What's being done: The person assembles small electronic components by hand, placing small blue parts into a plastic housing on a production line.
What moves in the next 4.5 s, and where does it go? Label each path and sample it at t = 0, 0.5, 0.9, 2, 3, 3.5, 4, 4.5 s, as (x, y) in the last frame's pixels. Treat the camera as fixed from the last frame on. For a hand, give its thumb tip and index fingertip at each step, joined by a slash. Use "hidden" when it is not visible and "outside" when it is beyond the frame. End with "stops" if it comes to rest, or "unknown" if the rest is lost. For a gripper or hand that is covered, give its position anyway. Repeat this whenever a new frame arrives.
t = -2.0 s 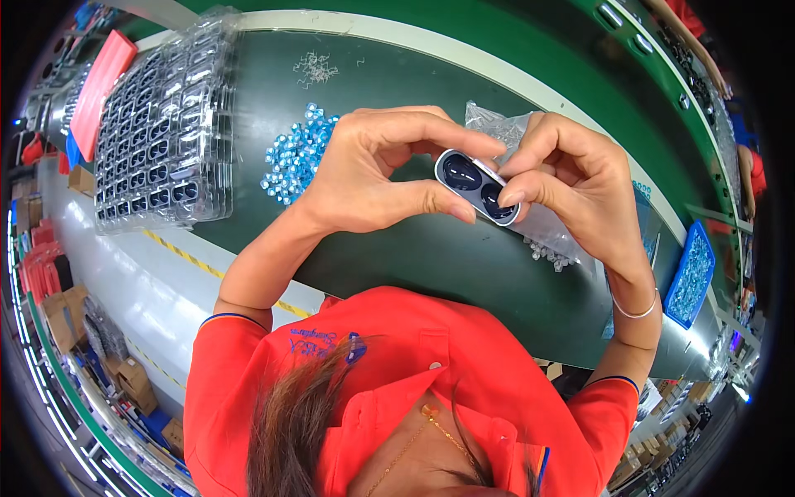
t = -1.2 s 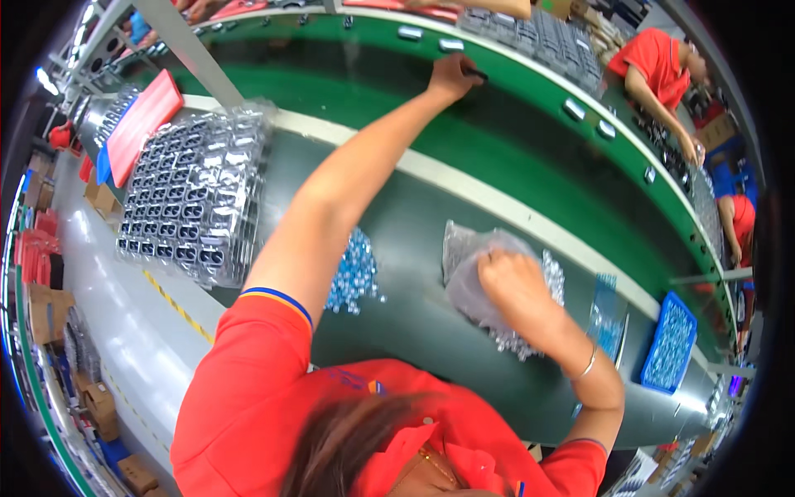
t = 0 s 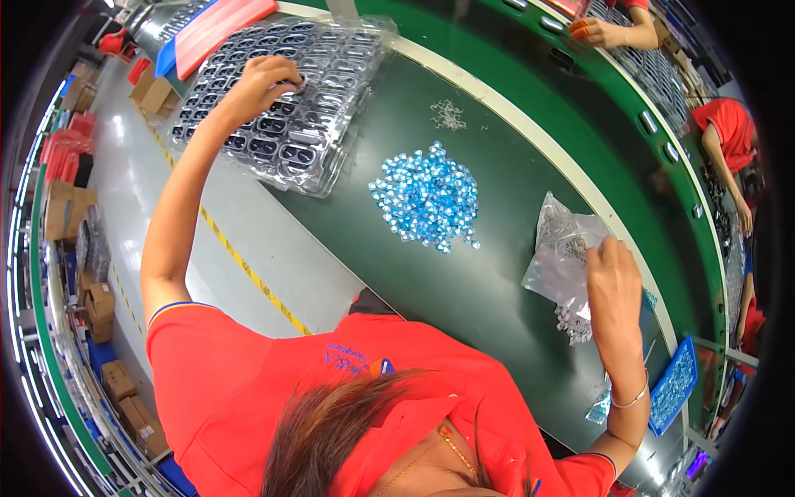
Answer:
dark blue earbud case housing: (288, 87) (557, 173) (553, 189) (544, 227) (584, 81) (565, 62) (583, 72) (606, 87)
left hand: (292, 87)/(299, 77) (553, 192)/(566, 144) (552, 203)/(572, 154) (540, 242)/(566, 202) (581, 91)/(575, 72) (561, 61)/(556, 42) (274, 101)/(282, 92) (271, 102)/(281, 95)
right hand: (601, 269)/(600, 262) (611, 198)/(609, 178) (604, 211)/(598, 188) (571, 239)/(574, 221) (589, 245)/(586, 238) (579, 263)/(577, 255) (577, 252)/(579, 235) (586, 240)/(588, 228)

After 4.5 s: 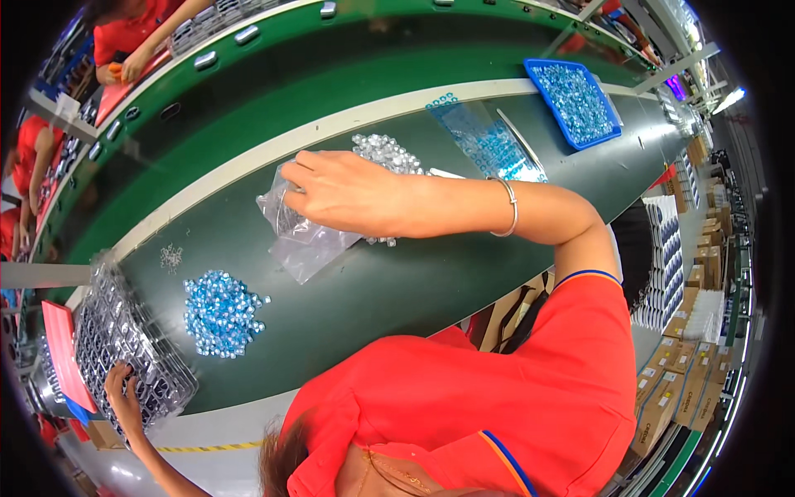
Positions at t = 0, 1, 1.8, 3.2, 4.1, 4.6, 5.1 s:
left hand: (127, 379)/(124, 368) (226, 285)/(209, 236) (212, 304)/(204, 239) (247, 279)/(217, 238) (114, 163)/(103, 154) (147, 411)/(141, 401) (154, 392)/(147, 384)
right hand: (329, 200)/(313, 196) (265, 231)/(240, 229) (262, 244)/(223, 251) (277, 237)/(267, 232) (293, 235)/(281, 232) (327, 196)/(300, 202) (314, 214)/(291, 222)

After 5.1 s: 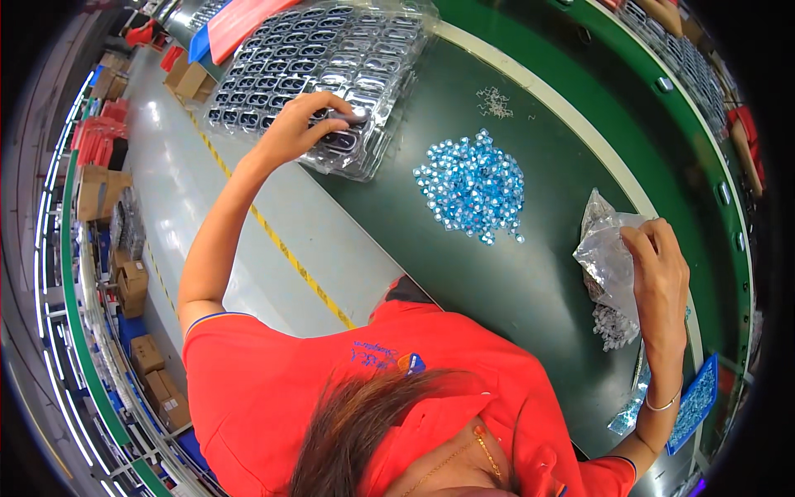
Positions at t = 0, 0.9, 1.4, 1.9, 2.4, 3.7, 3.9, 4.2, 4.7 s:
dark blue earbud case housing: (347, 117) (594, 162) (615, 195) (604, 203) (599, 231) (604, 55) (597, 61) hidden hidden
left hand: (342, 126)/(347, 115) (591, 174)/(596, 134) (602, 208)/(621, 165) (590, 229)/(607, 182) (582, 252)/(606, 210) (610, 65)/(604, 48) (602, 72)/(598, 54) (531, 48)/(535, 29) (323, 149)/(331, 136)
right hand: (639, 248)/(635, 235) (653, 220)/(653, 199) (650, 224)/(649, 200) (639, 233)/(638, 208) (623, 260)/(626, 242) (615, 245)/(614, 235) (607, 262)/(605, 252) (613, 264)/(611, 254) (633, 257)/(629, 248)

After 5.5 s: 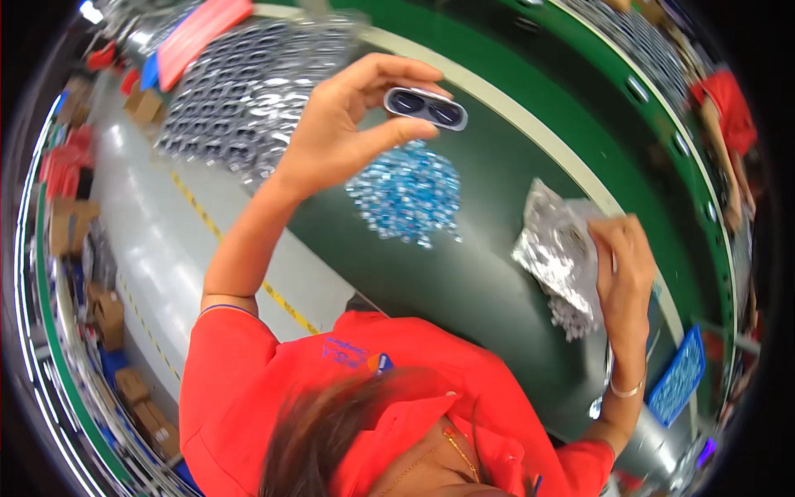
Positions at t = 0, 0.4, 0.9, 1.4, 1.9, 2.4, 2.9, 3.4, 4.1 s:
dark blue earbud case housing: (425, 108) (550, 169) (543, 173) (541, 187) (540, 198) (534, 207) (534, 209) (552, 88) (544, 38)
left hand: (425, 129)/(431, 83) (530, 192)/(548, 139) (530, 206)/(541, 141) (517, 222)/(543, 168) (520, 230)/(543, 175) (514, 234)/(537, 186) (522, 235)/(544, 191) (554, 105)/(552, 79) (482, 35)/(488, 6)
right hand: (602, 238)/(600, 230) (591, 203)/(579, 178) (585, 215)/(570, 186) (581, 233)/(567, 204) (560, 228)/(558, 209) (550, 226)/(548, 217) (552, 219)/(553, 214) (586, 233)/(580, 227) (584, 250)/(579, 238)

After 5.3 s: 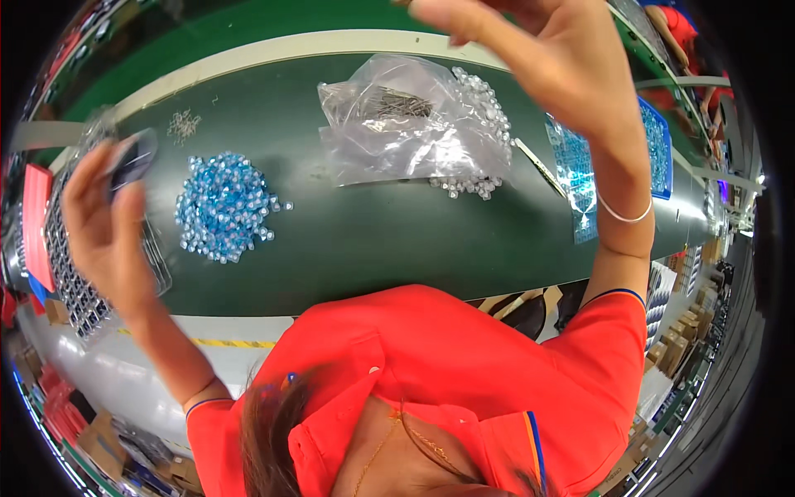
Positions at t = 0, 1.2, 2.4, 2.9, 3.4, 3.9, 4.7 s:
dark blue earbud case housing: (129, 165) (316, 132) (363, 169) (345, 55) outside hidden hidden
blue plastic tray of small blue parts: (653, 149) (653, 149) (653, 149) (653, 149) (653, 149) (639, 146) (613, 170)
left hand: (132, 179)/(105, 149) (306, 165)/(305, 77) (367, 199)/(353, 133) (360, 88)/(345, 30) outside (250, 3)/outside (342, 318)/(392, 254)
right hand: (446, 12)/outside (409, 113)/(375, 95) (399, 172)/(382, 145) (426, 74)/(406, 40) (633, 192)/(636, 180) (644, 176)/(640, 180) (656, 254)/(653, 230)

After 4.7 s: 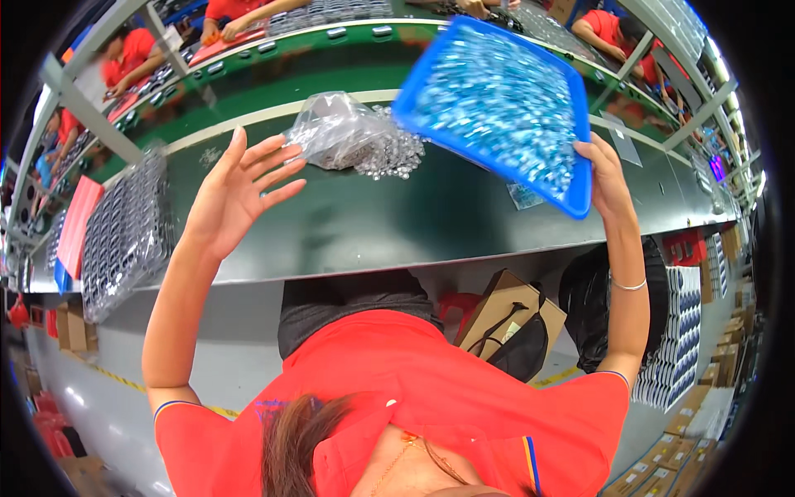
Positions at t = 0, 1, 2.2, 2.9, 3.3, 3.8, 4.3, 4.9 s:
blue plastic tray of small blue parts: (499, 109) (223, 421) (236, 324) (235, 324) (218, 328) (216, 330) (215, 331) (227, 366)
pile of small blue parts: (225, 204) (225, 204) (190, 279) (190, 239) (175, 259) (170, 282) hidden hidden
left hand: (236, 131)/(282, 143) (192, 463)/(197, 441) (196, 349)/(207, 326) (204, 357)/(210, 336) (188, 359)/(195, 338) unknown
right hand: (577, 143)/(565, 131) (198, 240)/(195, 212) (191, 299)/(185, 286) (183, 207)/(179, 192) (180, 259)/(173, 241) (173, 263)/(170, 249) (175, 308)/(167, 292) (227, 376)/(205, 372)

